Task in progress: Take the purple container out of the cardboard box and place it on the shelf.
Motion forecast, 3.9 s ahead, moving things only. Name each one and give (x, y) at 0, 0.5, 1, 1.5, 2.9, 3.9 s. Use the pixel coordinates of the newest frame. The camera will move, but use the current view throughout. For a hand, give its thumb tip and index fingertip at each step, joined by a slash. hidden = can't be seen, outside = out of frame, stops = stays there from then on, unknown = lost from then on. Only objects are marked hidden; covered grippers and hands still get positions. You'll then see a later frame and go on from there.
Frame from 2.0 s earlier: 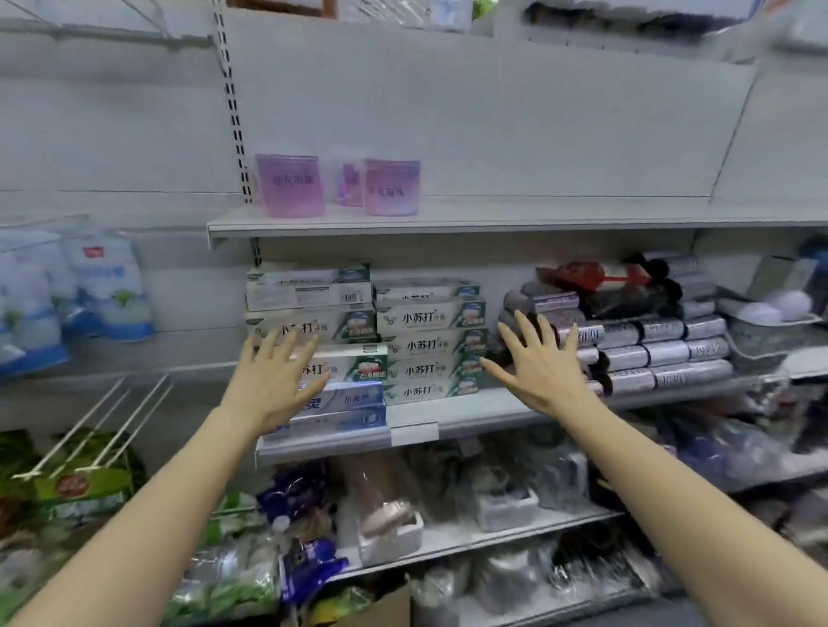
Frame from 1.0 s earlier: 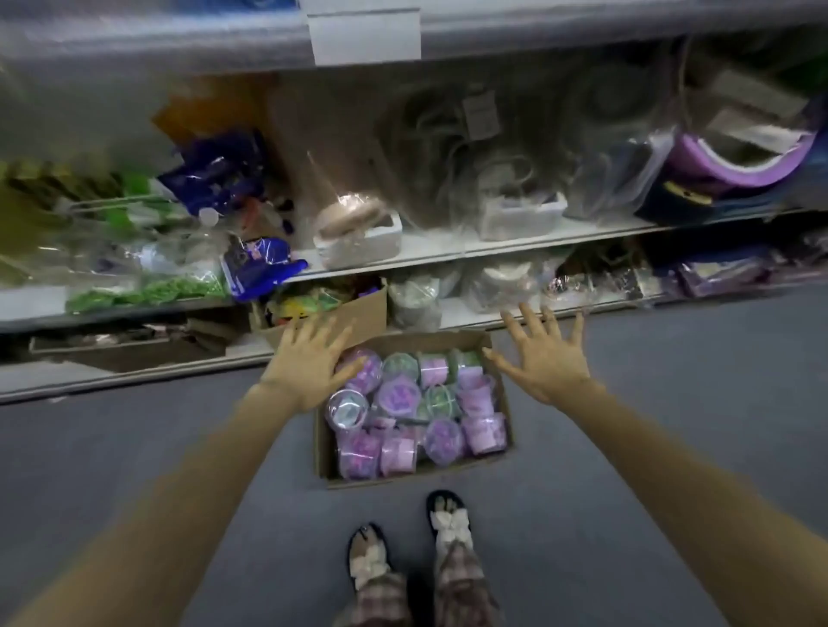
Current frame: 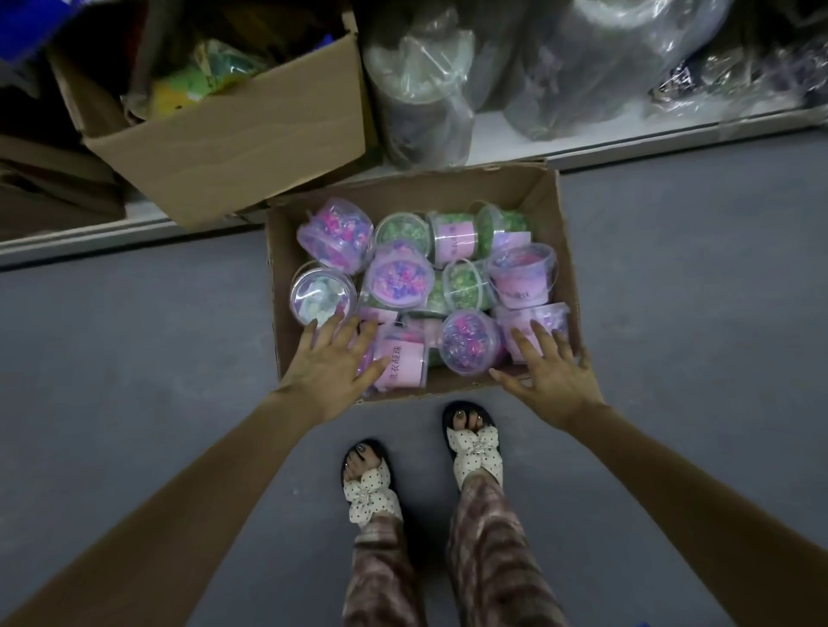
purple laundry pod tub: (402, 363) (402, 363) (399, 358) (377, 297) (231, 346) hidden
left hand: (386, 361)/(374, 313) (343, 343)/(329, 307) (309, 365)/(294, 338) (278, 301)/(309, 297) (235, 381)/(201, 326) unknown
right hand: (491, 370)/(513, 319) (395, 374)/(402, 322) (393, 380)/(411, 313) (358, 307)/(400, 289) (360, 339)/(313, 335) unknown

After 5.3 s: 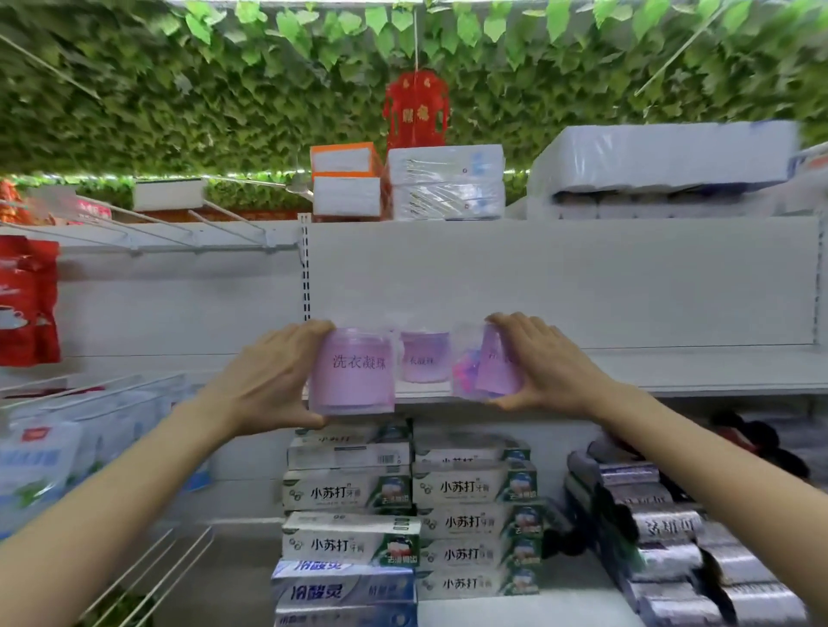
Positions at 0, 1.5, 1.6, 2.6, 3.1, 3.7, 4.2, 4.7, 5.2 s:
purple laundry pod tub: (353, 372) (442, 293) (465, 296) (507, 357) (504, 358) (504, 358) (504, 358) (504, 358) hidden
purple laundry pod tub: (489, 362) (479, 344) (479, 344) (479, 344) (479, 344) (479, 344) hidden hidden hidden
left hand: (322, 434)/(324, 337) (427, 331)/(420, 255) (439, 333)/(439, 257) (372, 342)/(363, 272) (359, 342)/(346, 285) (385, 418)/(376, 366) (437, 483)/(414, 417) outside/(426, 587) outside
right hand: (480, 405)/(487, 319) (500, 267)/(497, 249) (499, 278)/(490, 252) (505, 355)/(527, 340) (534, 330)/(558, 311) (542, 427)/(555, 376) (586, 486)/(591, 433) outside/(586, 593) outside

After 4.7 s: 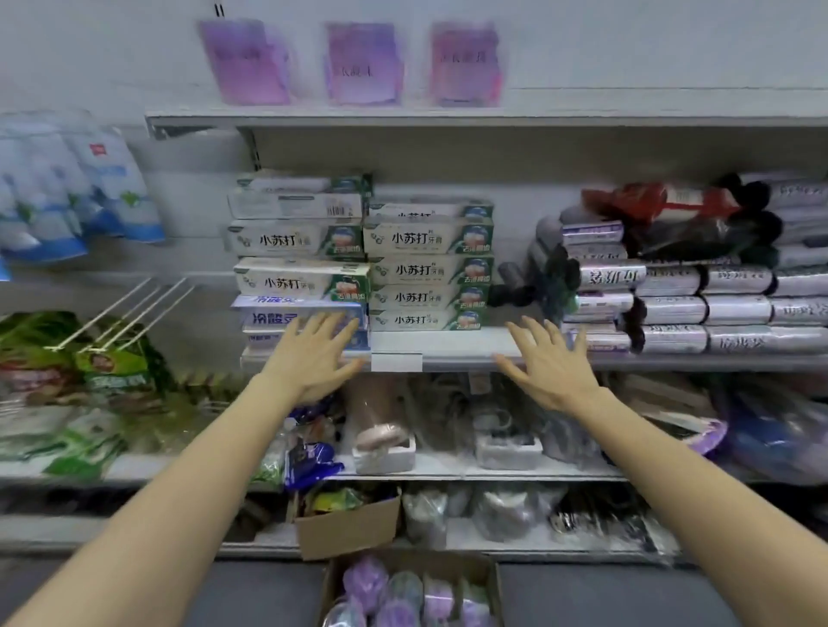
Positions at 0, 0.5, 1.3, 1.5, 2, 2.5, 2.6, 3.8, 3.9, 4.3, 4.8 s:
purple laundry pod tub: hidden outside outside outside outside outside outside outside outside outside (382, 617)
purple laundry pod tub: hidden outside outside outside outside outside outside outside outside outside (474, 613)
left hand: (367, 354)/(359, 309) (373, 518)/(370, 480) outside outside outside outside outside outside/(410, 604) outside/(403, 607) outside/(390, 619) outside/(372, 592)
right hand: (493, 351)/(510, 319) (453, 514)/(467, 482) outside outside outside outside/(472, 617) outside/(471, 620) (446, 616)/(451, 606) outside outside outside/(480, 588)

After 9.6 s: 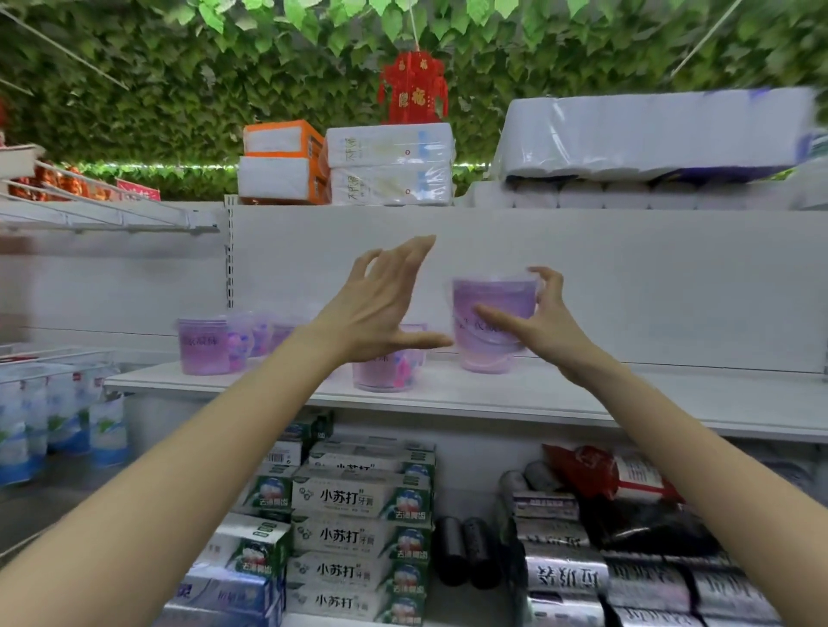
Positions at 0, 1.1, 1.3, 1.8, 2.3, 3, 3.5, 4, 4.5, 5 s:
purple laundry pod tub: (493, 317) (483, 364) (483, 364) (483, 364) (483, 364) (483, 364) hidden hidden hidden hidden
left hand: (451, 338)/(429, 236) (294, 386)/(305, 324) (282, 397)/(292, 333) (201, 492)/(215, 396) (53, 477)/(81, 402) (21, 599)/(79, 521) outside outside outside outside
right hand: (480, 311)/(522, 269) (531, 398)/(555, 352) (554, 419)/(580, 368) (580, 503)/(612, 433) (470, 509)/(525, 435) outside/(364, 591) outside outside outside outside

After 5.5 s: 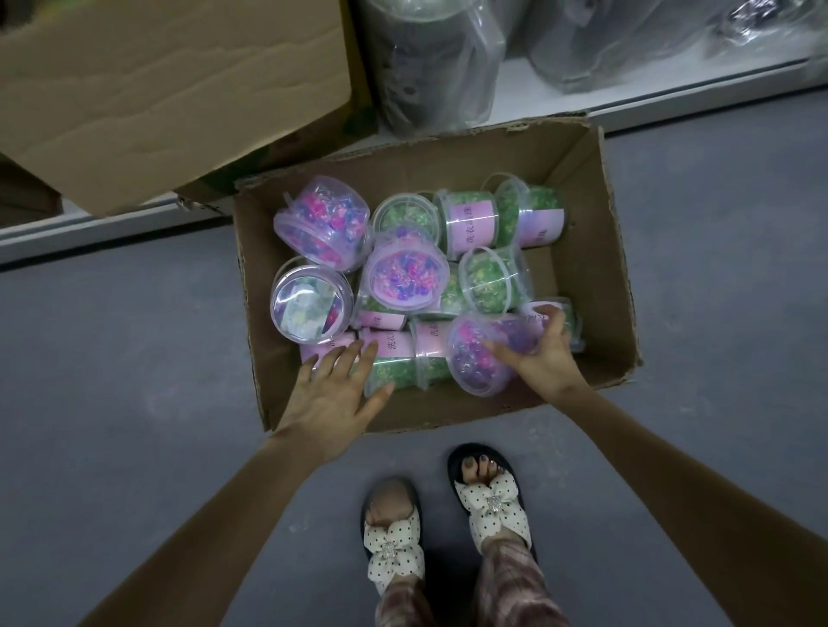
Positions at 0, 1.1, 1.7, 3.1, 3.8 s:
purple laundry pod tub: (489, 352) (461, 365) (438, 356) (342, 368) (323, 352)
purple laundry pod tub: (406, 273) (406, 273) (406, 273) (425, 199) (448, 230)
left hand: (387, 386)/(376, 331) (457, 407)/(394, 337) (487, 385)/(418, 343) (350, 394)/(340, 310) (323, 397)/(334, 272)
right hand: (487, 345)/(531, 308) (468, 329)/(465, 327) (485, 287)/(465, 309) (430, 231)/(439, 177) (456, 186)/(476, 199)

